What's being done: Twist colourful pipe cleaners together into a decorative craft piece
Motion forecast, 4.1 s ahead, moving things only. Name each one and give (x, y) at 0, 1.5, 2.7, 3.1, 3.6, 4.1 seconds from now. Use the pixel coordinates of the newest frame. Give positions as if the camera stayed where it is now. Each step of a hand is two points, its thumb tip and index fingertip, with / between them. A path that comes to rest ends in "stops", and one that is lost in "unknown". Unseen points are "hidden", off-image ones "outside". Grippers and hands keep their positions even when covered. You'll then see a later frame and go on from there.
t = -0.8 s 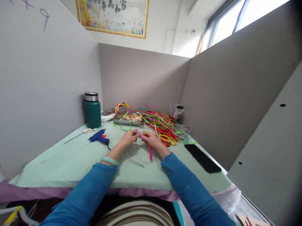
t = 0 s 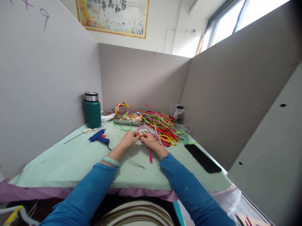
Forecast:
left hand: (140, 135)/(136, 140) (141, 136)/(143, 135) (143, 138)/(141, 140) (140, 138)/(141, 139) (143, 134)/(139, 141) (139, 135)/(139, 141)

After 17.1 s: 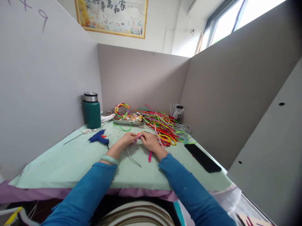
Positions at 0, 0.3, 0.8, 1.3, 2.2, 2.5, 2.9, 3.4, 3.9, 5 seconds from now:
left hand: (143, 136)/(139, 141) (143, 136)/(138, 141) (143, 136)/(139, 140) (144, 135)/(138, 141) (144, 138)/(140, 141) (144, 136)/(142, 140) (143, 137)/(139, 141) (144, 138)/(141, 141) (145, 139)/(140, 143) (145, 136)/(145, 136)

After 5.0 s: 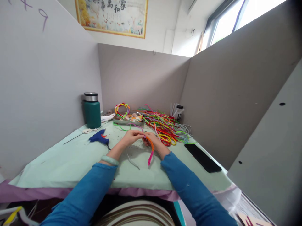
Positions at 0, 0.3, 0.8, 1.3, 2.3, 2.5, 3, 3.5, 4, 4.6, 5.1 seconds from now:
left hand: (145, 136)/(146, 136) (145, 135)/(142, 137) (140, 136)/(140, 137) (141, 137)/(140, 138) (140, 138)/(141, 138) (140, 137)/(141, 138) (141, 137)/(140, 139) (142, 136)/(139, 140) (144, 134)/(138, 140) (142, 136)/(140, 141) (143, 140)/(141, 141)

